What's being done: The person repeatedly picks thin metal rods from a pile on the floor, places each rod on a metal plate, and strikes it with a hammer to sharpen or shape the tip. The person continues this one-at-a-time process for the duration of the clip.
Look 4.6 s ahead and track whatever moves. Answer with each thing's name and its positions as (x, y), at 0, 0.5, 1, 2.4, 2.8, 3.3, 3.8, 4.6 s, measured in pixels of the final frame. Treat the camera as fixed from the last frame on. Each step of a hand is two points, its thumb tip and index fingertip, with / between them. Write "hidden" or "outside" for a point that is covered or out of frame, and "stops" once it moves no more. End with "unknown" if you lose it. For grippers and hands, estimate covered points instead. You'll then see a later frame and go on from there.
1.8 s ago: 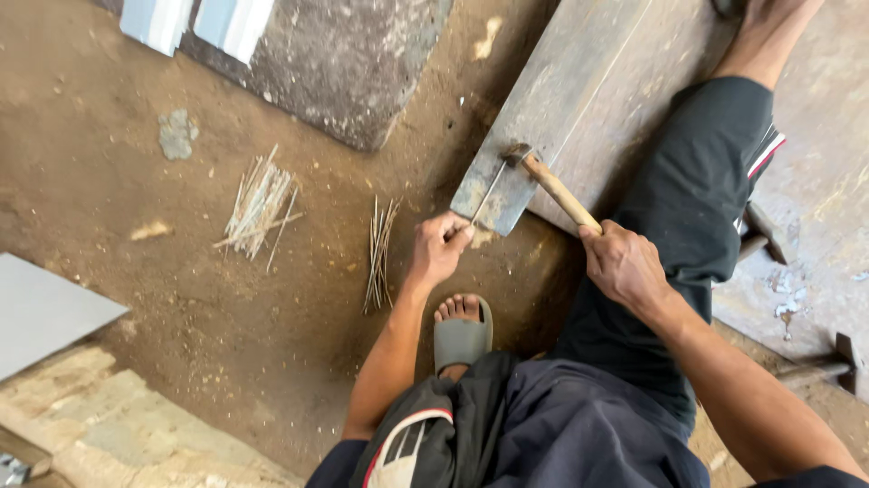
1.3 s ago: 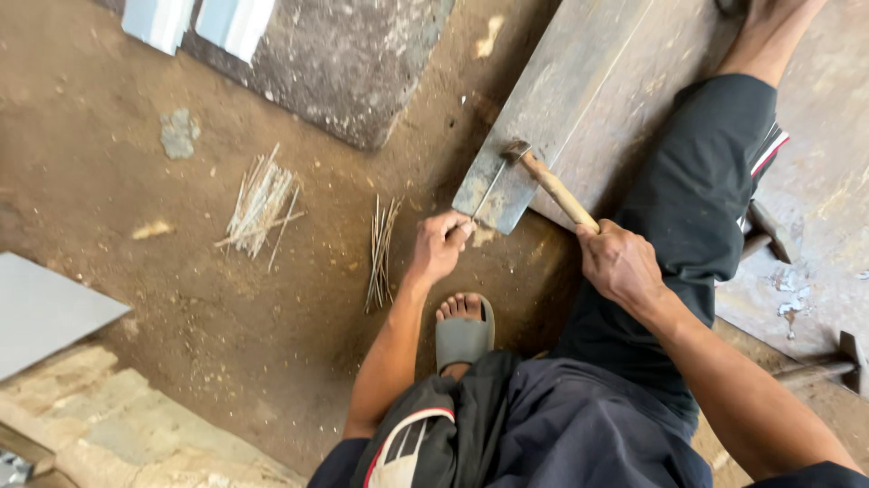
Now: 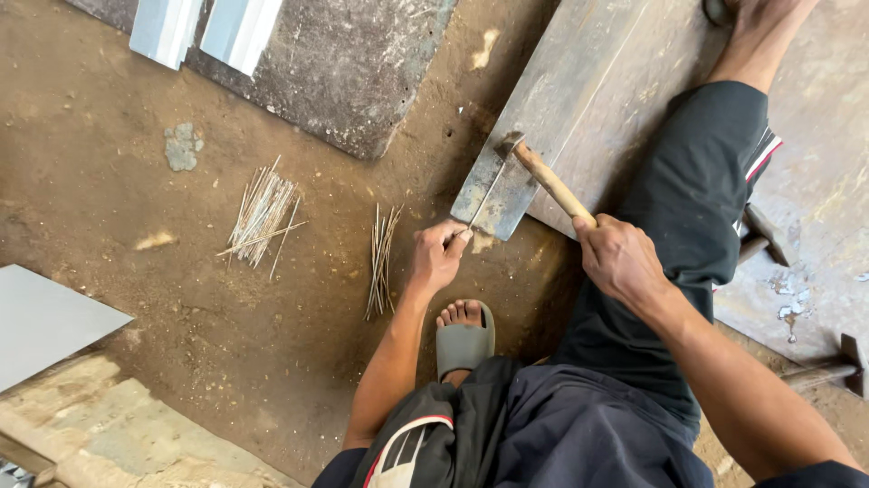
wooden-handled hammer: (550, 183) (555, 190) (558, 193) (573, 211) (572, 211) (569, 211) (577, 199) (557, 217)
thin metal rod: (486, 197) (487, 200) (491, 198) (262, 238) hidden hidden hidden hidden
thin metal rod: hidden hidden hidden hidden hidden (364, 262) (499, 199) (484, 202)
left hand: (467, 232)/(467, 230) (470, 234)/(468, 231) (476, 233)/(473, 231) (280, 228)/(253, 226) (364, 271)/(355, 266) (364, 287)/(356, 285) (468, 226)/(464, 223) (468, 234)/(466, 230)
right hand: (577, 225)/(596, 250) (580, 233)/(598, 257) (580, 239)/(598, 256) (590, 248)/(607, 270) (589, 250)/(607, 277) (585, 248)/(603, 275) (594, 243)/(610, 273) (578, 250)/(594, 269)

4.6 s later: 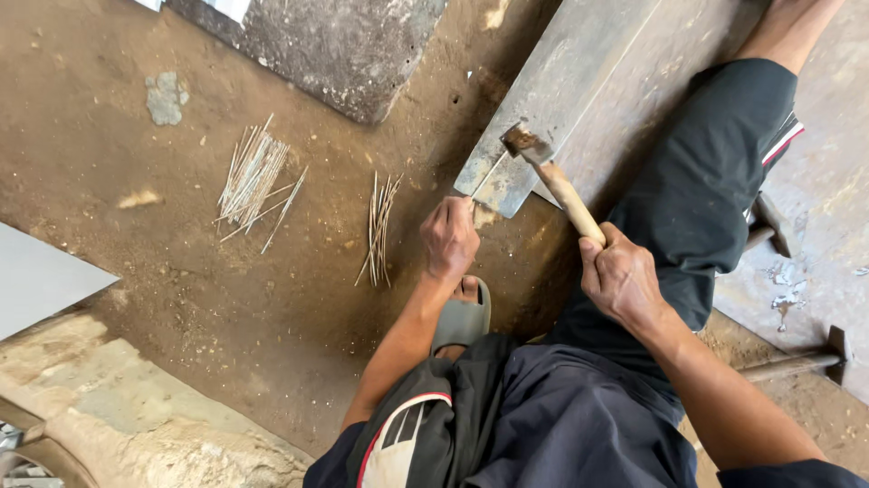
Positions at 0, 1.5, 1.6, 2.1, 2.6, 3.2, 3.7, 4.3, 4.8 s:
wooden-handled hammer: (565, 194) (567, 176) (573, 164) (574, 170) (559, 187) (558, 191) (571, 206) (562, 222) (562, 222)
thin metal rod: (489, 174) (489, 172) (492, 168) (493, 167) (490, 171) (487, 174) (465, 159) (496, 198) (530, 236)
left hand: (470, 206)/(468, 203) (464, 206)/(463, 205) (465, 208)/(464, 206) (465, 208)/(467, 204) (464, 208)/(467, 205) (472, 203)/(467, 202) (463, 205)/(463, 207) (466, 211)/(457, 199) (491, 254)/(495, 251)
right hand: (583, 229)/(598, 249) (587, 218)/(600, 236) (589, 215)/(602, 239) (587, 216)/(603, 246) (583, 229)/(604, 252) (578, 223)/(597, 245) (590, 234)/(593, 266) (542, 242)/(545, 250) (584, 218)/(584, 211)

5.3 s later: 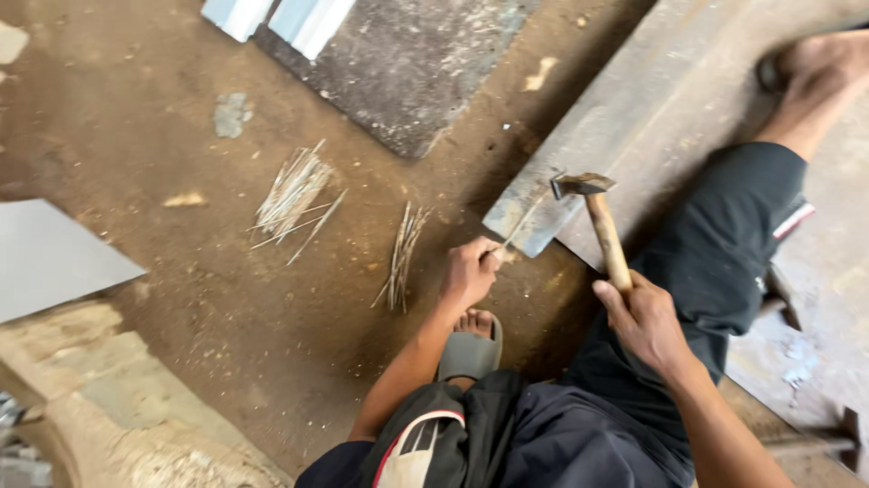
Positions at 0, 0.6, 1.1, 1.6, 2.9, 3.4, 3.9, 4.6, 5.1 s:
wooden-handled hammer: (607, 237) (621, 227) (599, 229) (602, 230) (606, 245) (621, 210) (592, 240) stops
thin metal rod: (521, 222) (524, 214) (523, 215) (524, 220) (521, 223) (524, 214) (519, 225) (491, 221) (284, 233)
left hand: (497, 252)/(501, 246) (497, 251)/(497, 246) (498, 248)/(498, 247) (492, 258)/(495, 247) (497, 251)/(498, 245) (496, 247)/(499, 245) (498, 248)/(499, 241) (471, 237)/(474, 232) (313, 231)/(304, 223)
right hand: (601, 285)/(621, 297) (617, 271)/(621, 283) (601, 280)/(611, 296) (611, 277)/(622, 300) (603, 282)/(615, 299) (622, 256)/(630, 282) (603, 280)/(618, 301) (610, 285)/(627, 300) (612, 282)/(627, 308)

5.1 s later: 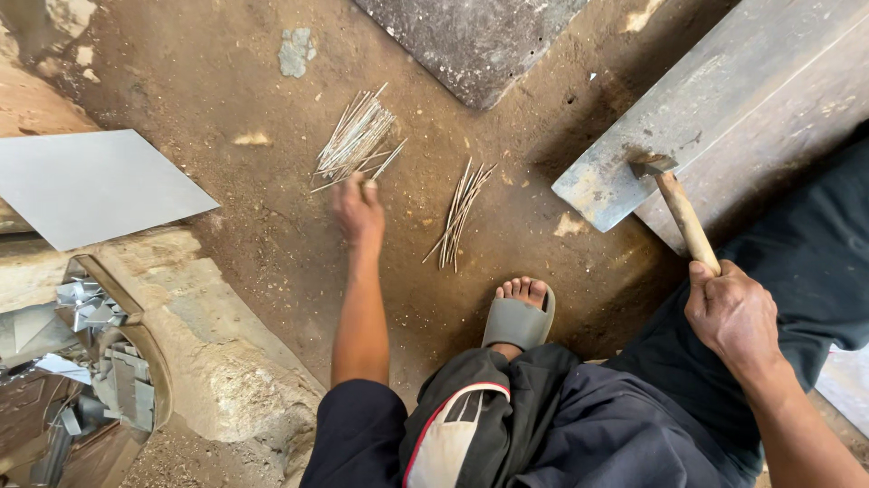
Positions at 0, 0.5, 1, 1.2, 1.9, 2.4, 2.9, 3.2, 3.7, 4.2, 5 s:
wooden-handled hammer: (684, 217) (681, 215) (711, 206) (725, 207) (685, 204) (669, 226) (698, 209) (706, 203) (721, 199) (708, 197) (652, 232)
thin metal rod: hidden (446, 224) (596, 174) (605, 171) (605, 182) (613, 175) (606, 180) (606, 180) (611, 178) stops
left hand: (372, 178)/(365, 169) (433, 247)/(428, 245) (565, 227)/(569, 212) (566, 220)/(573, 213) (560, 226)/(572, 210) (560, 226)/(571, 210) (558, 227)/(569, 212) (559, 221)/(570, 207) stops
right hand: (695, 263)/(708, 294) (695, 261)/(708, 295) (711, 255)/(714, 289) (718, 260)/(721, 298) (695, 261)/(706, 285) (680, 280)/(689, 302) (699, 262)/(710, 292) (709, 241)/(720, 267) (720, 240)/(724, 264) (713, 243)/(725, 273) (668, 278)/(692, 300)

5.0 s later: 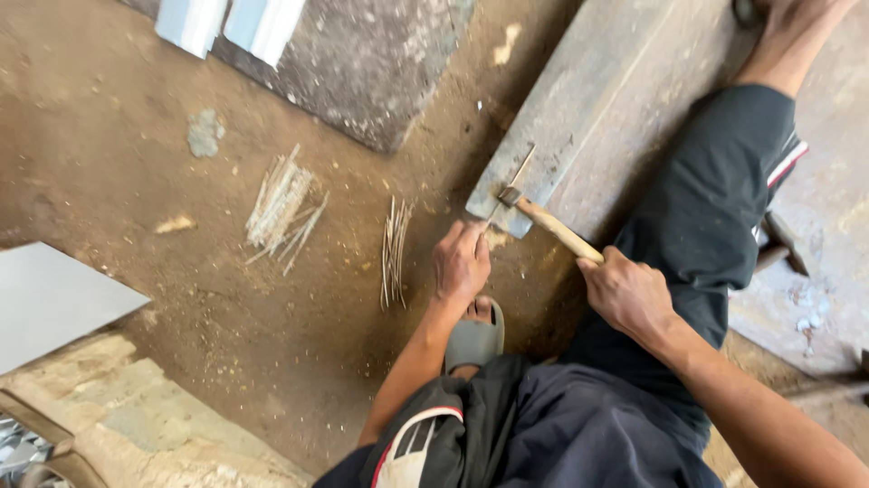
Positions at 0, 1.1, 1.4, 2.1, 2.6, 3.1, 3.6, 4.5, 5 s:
wooden-handled hammer: (557, 229) (580, 263) (580, 263) (571, 185) (558, 212) (574, 184) (570, 179) (591, 181) (577, 211)
thin metal rod: (509, 186) (548, 254) (536, 235) (508, 189) (509, 188) (508, 190) (508, 188) (514, 189) (509, 201)
left hand: (481, 237)/(482, 223) (506, 277)/(512, 270) (483, 249)/(487, 248) (488, 230)/(489, 227) (489, 229)/(490, 227) (488, 231)/(488, 224) (486, 230)/(488, 224) (492, 234)/(488, 229) (494, 236)/(488, 231)
right hand: (585, 266)/(610, 280) (590, 230)/(593, 240) (583, 237)/(588, 230) (597, 234)/(606, 254) (590, 251)/(606, 277) (600, 226)/(618, 254) (599, 218)/(613, 243) (607, 225)/(619, 253) (601, 245)/(616, 270)

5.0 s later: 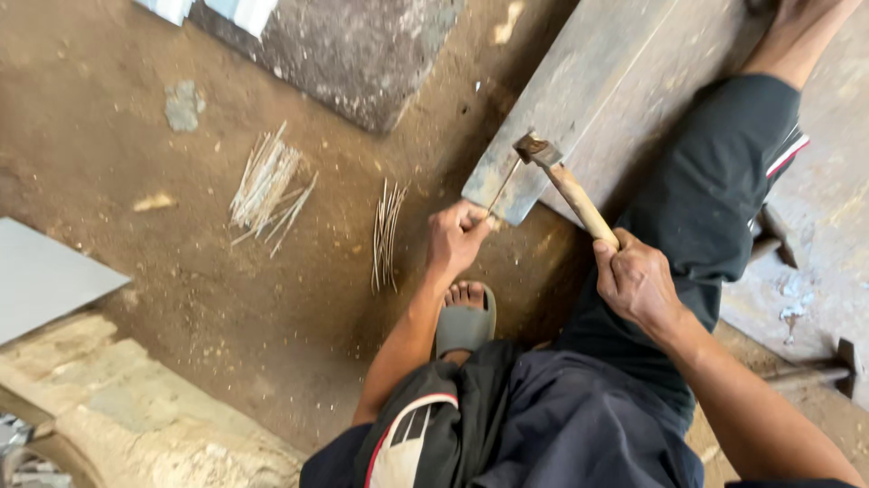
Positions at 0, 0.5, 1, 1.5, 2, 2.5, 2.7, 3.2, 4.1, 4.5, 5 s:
wooden-handled hammer: (574, 198) (574, 213) (587, 196) (586, 200) (584, 202) (578, 181) (586, 170) (572, 195) (550, 210) (549, 204) (570, 175)
thin metal rod: hidden hidden hidden hidden (365, 248) (468, 199) (501, 169) (499, 180) (503, 172) (500, 175) (499, 180)
left hand: (488, 220)/(482, 215) (488, 221)/(481, 216) (403, 206)/(399, 203) (367, 253)/(358, 246) (360, 279)/(353, 273) (451, 238)/(455, 231) (484, 211)/(486, 208) (482, 214)/(485, 211) (479, 212)/(485, 208) stops
right hand: (596, 233)/(610, 258) (594, 243)/(610, 265) (613, 236)/(633, 263) (614, 239)/(632, 273) (609, 239)/(629, 272) (599, 225)/(612, 249) (601, 218)/(608, 244) (592, 225)/(603, 249) (578, 251)/(597, 273) (577, 239)/(598, 253) (595, 217)/(610, 241)

